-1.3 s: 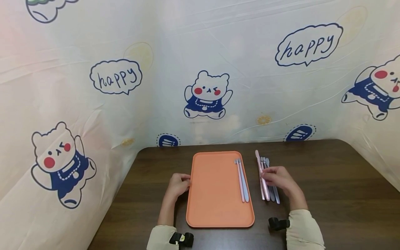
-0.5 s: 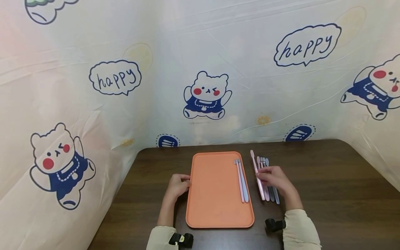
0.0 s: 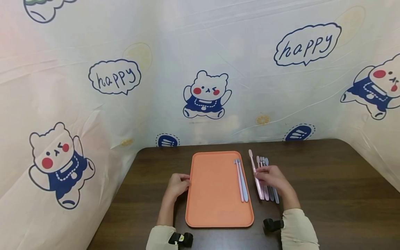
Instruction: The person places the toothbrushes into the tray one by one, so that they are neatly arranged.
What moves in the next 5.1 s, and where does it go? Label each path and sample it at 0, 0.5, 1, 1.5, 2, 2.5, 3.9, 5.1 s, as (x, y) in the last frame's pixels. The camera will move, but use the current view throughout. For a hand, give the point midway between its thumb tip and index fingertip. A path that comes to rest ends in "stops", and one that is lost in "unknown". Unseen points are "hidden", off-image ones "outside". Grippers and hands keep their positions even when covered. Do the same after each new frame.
pink toothbrush: (256, 174) (254, 175) (253, 175) (250, 175) (249, 175) (247, 176) (239, 178) (237, 180)
right hand: (250, 174) (249, 174) (247, 175) (244, 174) (242, 175) (240, 176) (233, 177) (232, 177)

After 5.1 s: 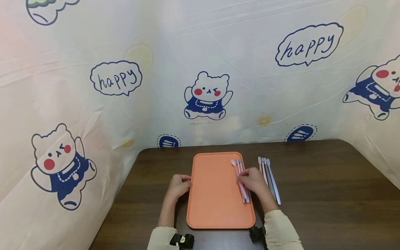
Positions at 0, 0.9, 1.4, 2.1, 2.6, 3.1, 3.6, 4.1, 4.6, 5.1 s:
right hand: (233, 178) (236, 172) (241, 172) (250, 172) (258, 172) (267, 172) (271, 175) (271, 178) (271, 181) (270, 182)

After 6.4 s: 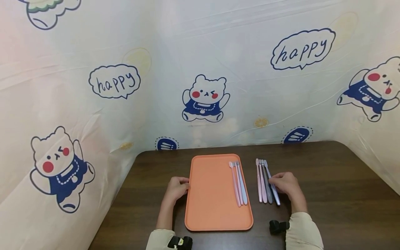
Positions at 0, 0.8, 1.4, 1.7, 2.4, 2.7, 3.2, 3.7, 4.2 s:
lavender toothbrush: (272, 182) (272, 181) (271, 179) (270, 178) (264, 178) (259, 179) (253, 178) (247, 178) (243, 179)
right hand: (266, 182) (266, 180) (265, 179) (265, 178) (258, 179) (254, 179) (248, 177) (242, 178) (237, 178)

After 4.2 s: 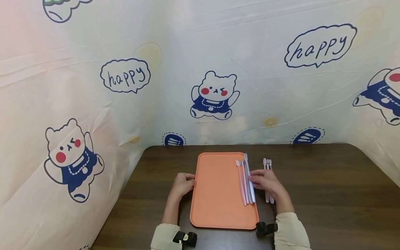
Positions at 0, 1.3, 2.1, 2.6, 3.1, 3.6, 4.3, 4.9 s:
lavender toothbrush: (249, 178) (240, 179) (237, 179) (238, 178) (236, 179) stops
right hand: (244, 177) (234, 177) (232, 177) (232, 177) (231, 178) (231, 178) (231, 178) (234, 175)

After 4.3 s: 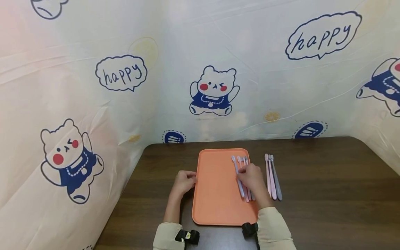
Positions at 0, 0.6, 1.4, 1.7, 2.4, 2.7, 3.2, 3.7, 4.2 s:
right hand: (232, 175) (236, 172) (239, 169) (244, 168) (262, 168) (268, 168) (270, 171) (273, 175) (272, 175)

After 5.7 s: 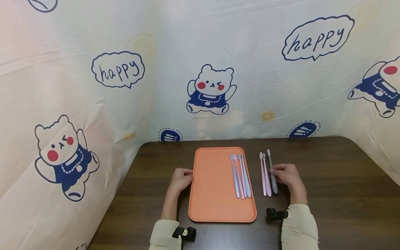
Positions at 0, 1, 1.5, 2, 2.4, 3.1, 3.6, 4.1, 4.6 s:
gray toothbrush: (272, 172) (269, 170) (268, 170) (266, 169) (261, 167) (250, 165) (245, 165) (242, 166) (239, 168)
right hand: (267, 170) (264, 169) (263, 169) (261, 168) (256, 165) (245, 163) (240, 164) (237, 165) (234, 166)

